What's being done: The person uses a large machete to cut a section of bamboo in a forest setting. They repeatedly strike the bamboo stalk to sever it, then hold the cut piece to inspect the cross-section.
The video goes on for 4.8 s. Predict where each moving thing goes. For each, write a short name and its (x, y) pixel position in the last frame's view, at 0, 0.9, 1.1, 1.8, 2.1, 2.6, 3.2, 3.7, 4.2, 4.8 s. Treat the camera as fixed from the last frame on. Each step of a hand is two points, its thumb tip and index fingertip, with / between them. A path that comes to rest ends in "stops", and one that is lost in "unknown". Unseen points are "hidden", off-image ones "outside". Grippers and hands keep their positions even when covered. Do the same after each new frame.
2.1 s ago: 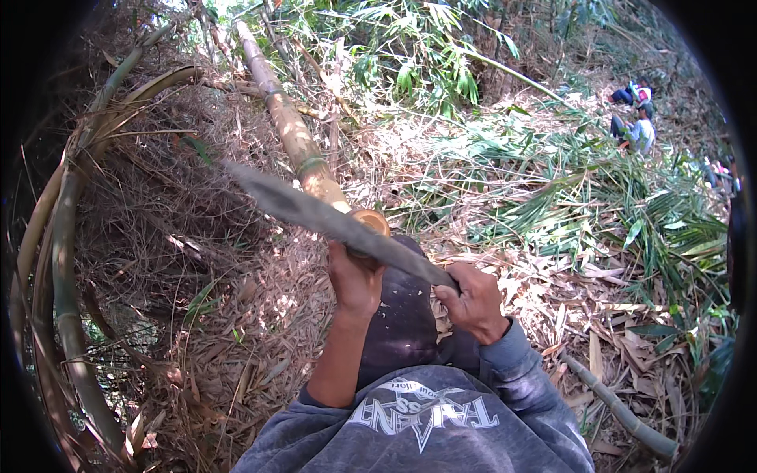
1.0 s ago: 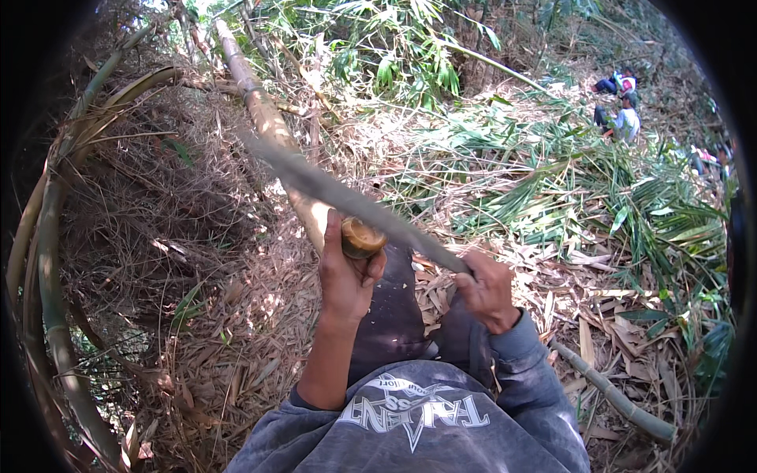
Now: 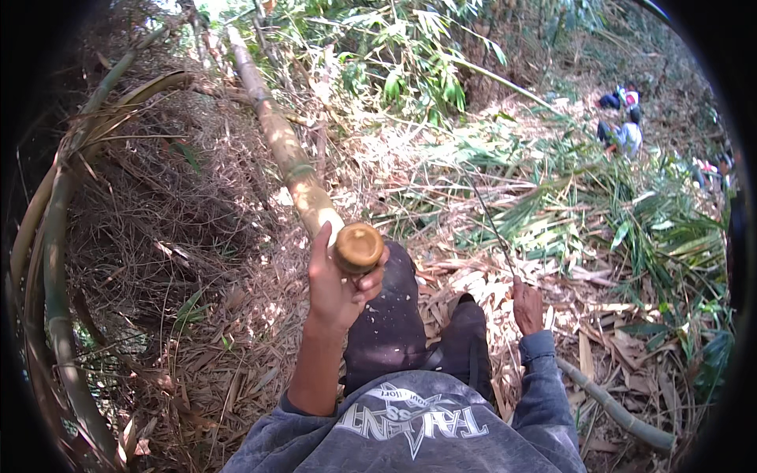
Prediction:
machete with wooden handle: (494, 227) (426, 232) (480, 237) (354, 241) (469, 245) (365, 243) (486, 244) (352, 256) (373, 233) (397, 208)
short round bamboo piece: (358, 248) (380, 279) (362, 254) (398, 251) (363, 274) (402, 246) (384, 257) (396, 252) (376, 287) (384, 232)
left hand: (330, 224)/(373, 236) (335, 248)/(386, 250) (325, 227)/(374, 239) (362, 252)/(383, 236) (320, 255)/(371, 247) (366, 237)/(404, 256) (356, 231)/(401, 253) (361, 240)/(394, 248) (347, 255)/(384, 259) (397, 240)/(379, 224)
right hand: (516, 279)/(514, 289) (453, 272)/(458, 275) (498, 283)/(498, 291) (427, 303)/(441, 301) (479, 284)/(477, 279) (438, 298)/(456, 293) (501, 289)/(497, 301) (429, 303)/(450, 295) (487, 268)/(483, 270) (457, 285)/(460, 292)

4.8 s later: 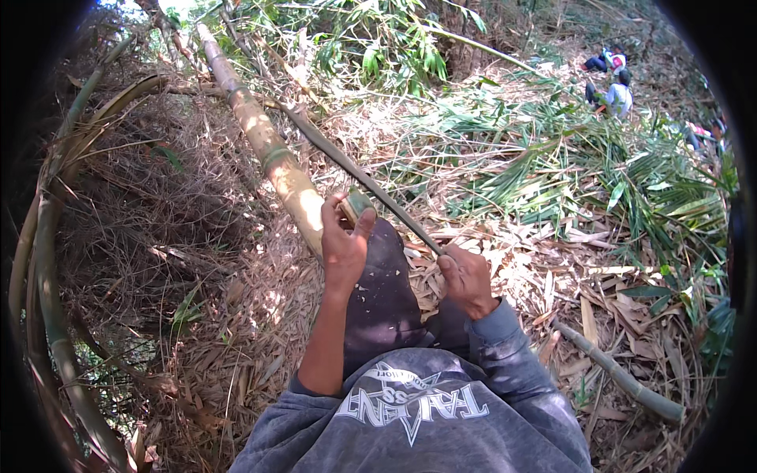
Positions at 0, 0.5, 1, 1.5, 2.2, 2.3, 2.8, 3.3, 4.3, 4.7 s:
machete with wooden handle: (367, 182) (404, 131) (411, 141) (329, 239) (502, 195) (512, 192) (328, 241) (331, 249) (381, 197) (327, 248)
short round bamboo piece: (356, 208) (393, 234) (360, 224) (367, 224) (322, 237) (335, 228) (365, 221) (372, 226) (373, 231) (373, 233)
left hand: (370, 216)/(351, 201) (389, 245)/(390, 209) (329, 209)/(371, 211) (331, 214)/(364, 216) (277, 210)/(326, 211) (300, 204)/(346, 212) (323, 220)/(347, 207) (333, 218)/(363, 213) (344, 216)/(379, 221) (335, 223)/(371, 223)
right hand: (438, 256)/(444, 263) (403, 229)/(404, 231) (446, 223)/(451, 241) (410, 272)/(434, 255) (512, 242)/(512, 251) (527, 246)/(525, 264) (417, 273)/(442, 259) (418, 277)/(443, 259) (446, 263)/(449, 265) (409, 287)/(429, 272)

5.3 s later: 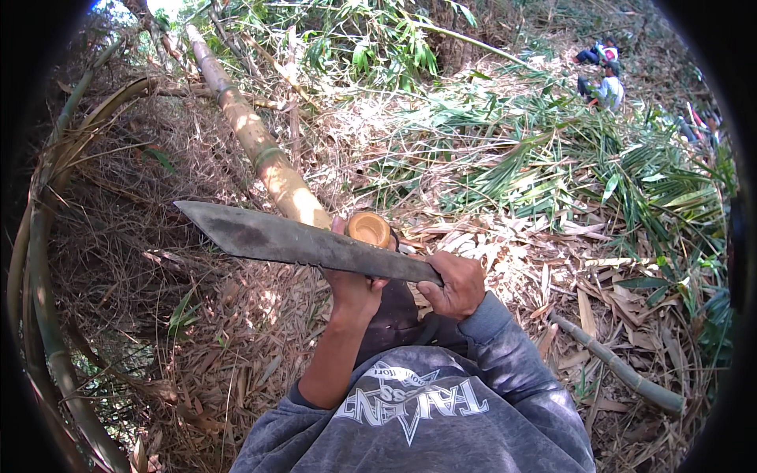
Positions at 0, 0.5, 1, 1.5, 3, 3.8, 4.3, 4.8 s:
machete with wooden handle: (326, 250) (331, 248) (464, 188) (327, 248) (315, 248) (315, 247) (315, 246) (465, 207)
short round bamboo piece: (368, 231) (373, 231) (351, 241) (378, 234) (355, 234) (355, 236) (362, 237) (333, 238)
left hand: (331, 220)/(370, 223) (333, 225)/(371, 226) (315, 218)/(360, 230) (341, 224)/(375, 239) (324, 230)/(360, 232) (325, 222)/(361, 225) (331, 237)/(347, 229) (299, 220)/(345, 229)
right hand: (410, 287)/(431, 268) (414, 285)/(437, 271) (493, 248)/(493, 258) (416, 279)/(436, 263) (398, 281)/(420, 265) (483, 259)/(481, 267) (400, 280)/(415, 268) (492, 262)/(490, 280)

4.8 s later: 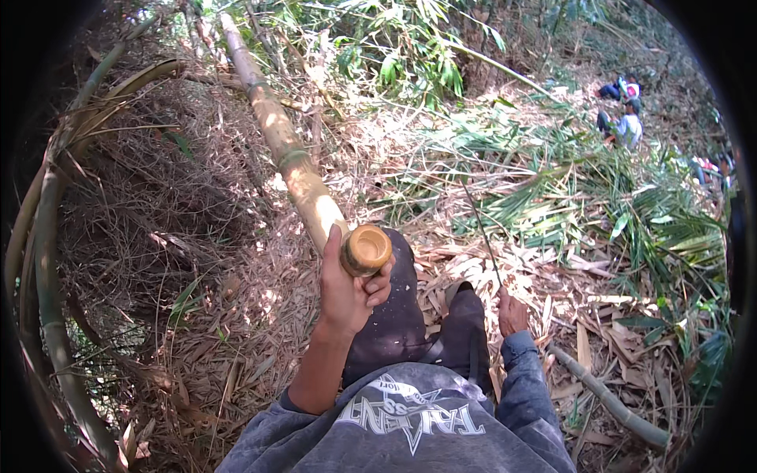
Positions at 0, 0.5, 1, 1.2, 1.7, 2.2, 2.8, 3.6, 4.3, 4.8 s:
machete with wooden handle: (484, 234) (341, 257) (338, 281) (354, 262) (392, 219) (346, 256) (491, 250) (432, 169) (425, 204) (431, 191)
short round bamboo piece: (365, 251) (385, 249) (385, 258) (359, 277) (389, 252) (397, 253) (366, 234) (390, 249) (393, 251) (377, 246)
left hand: (334, 228)/(379, 243) (350, 239)/(392, 245) (348, 246)/(377, 242) (309, 241)/(360, 237) (357, 235)/(394, 243) (368, 244)/(391, 243) (342, 227)/(365, 221) (405, 268)/(383, 233) (397, 263)/(385, 235) (350, 239)/(378, 231)
right hand: (504, 290)/(498, 307) (423, 298)/(443, 283) (421, 303)/(440, 285) (482, 272)/(487, 272) (454, 282)/(457, 286) (425, 298)/(442, 286) (504, 296)/(492, 318) (414, 253)/(410, 244) (420, 247)/(414, 263) (406, 259)/(401, 259)

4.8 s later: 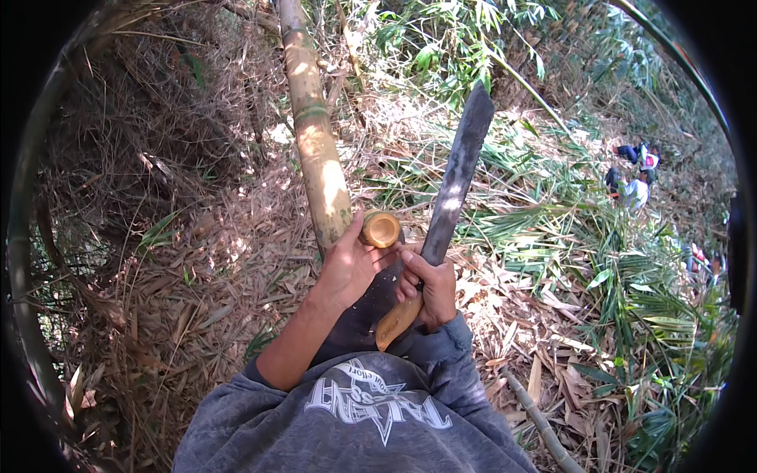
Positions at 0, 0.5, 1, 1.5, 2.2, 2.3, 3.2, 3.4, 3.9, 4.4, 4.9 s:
machete with wooden handle: (453, 192) (453, 184) (439, 183) (363, 215) (342, 240) (342, 242) (335, 252) (335, 253) (375, 249) (497, 233) (334, 246)
short round bamboo piece: (381, 231) (390, 237) (384, 242) (389, 225) (388, 227) (389, 228) (394, 233) (394, 236) (394, 229) (381, 233) (396, 233)
left hand: (355, 215)/(385, 214) (374, 222)/(398, 224) (369, 220)/(389, 234) (359, 217)/(391, 214) (365, 215)/(390, 208) (364, 214)/(394, 216) (369, 228)/(382, 206) (369, 233)/(381, 210) (369, 223)/(388, 225) (359, 200)/(392, 217) (369, 213)/(397, 221)
right hand: (408, 252)/(401, 250) (404, 254)/(405, 237) (409, 251)/(405, 245) (431, 284)/(433, 259) (436, 274)/(437, 245) (436, 270)/(439, 245) (433, 281)/(439, 257) (433, 283)/(442, 261) (450, 273)/(451, 257) (488, 281)/(488, 278) (436, 288)/(440, 261)

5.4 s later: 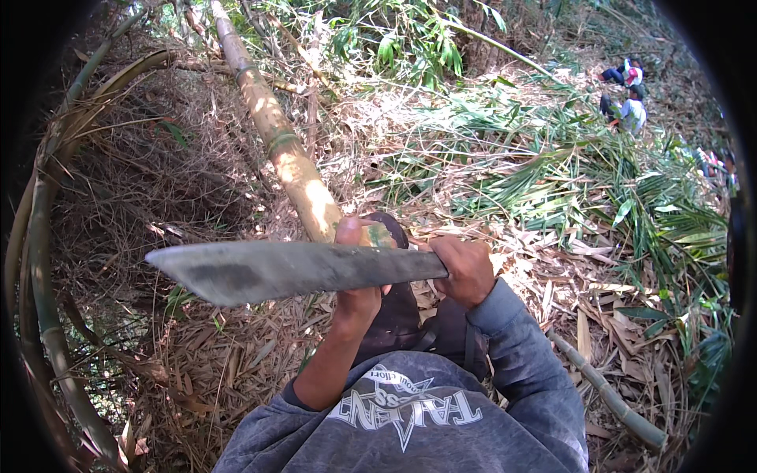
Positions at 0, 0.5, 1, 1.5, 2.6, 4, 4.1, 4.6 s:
machete with wooden handle: (325, 267) (499, 209) (317, 250) (314, 265) (320, 248) (326, 237) (322, 241) (320, 243)
short round bamboo piece: (374, 236) (321, 241) (352, 231) (362, 239) (358, 227) (356, 218) (357, 221) (362, 223)
left hand: (342, 228)/(372, 226) (285, 220)/(320, 217) (334, 229)/(349, 219) (354, 242)/(352, 225) (331, 219)/(356, 218) (324, 210)/(351, 208) (331, 212)/(351, 210) (331, 213)/(360, 212)
right hand: (430, 268)/(427, 249) (505, 262)/(507, 268) (430, 274)/(422, 245) (423, 274)/(413, 250) (426, 274)/(424, 245) (430, 268)/(428, 242) (425, 269)/(423, 243) (422, 269)/(419, 245)

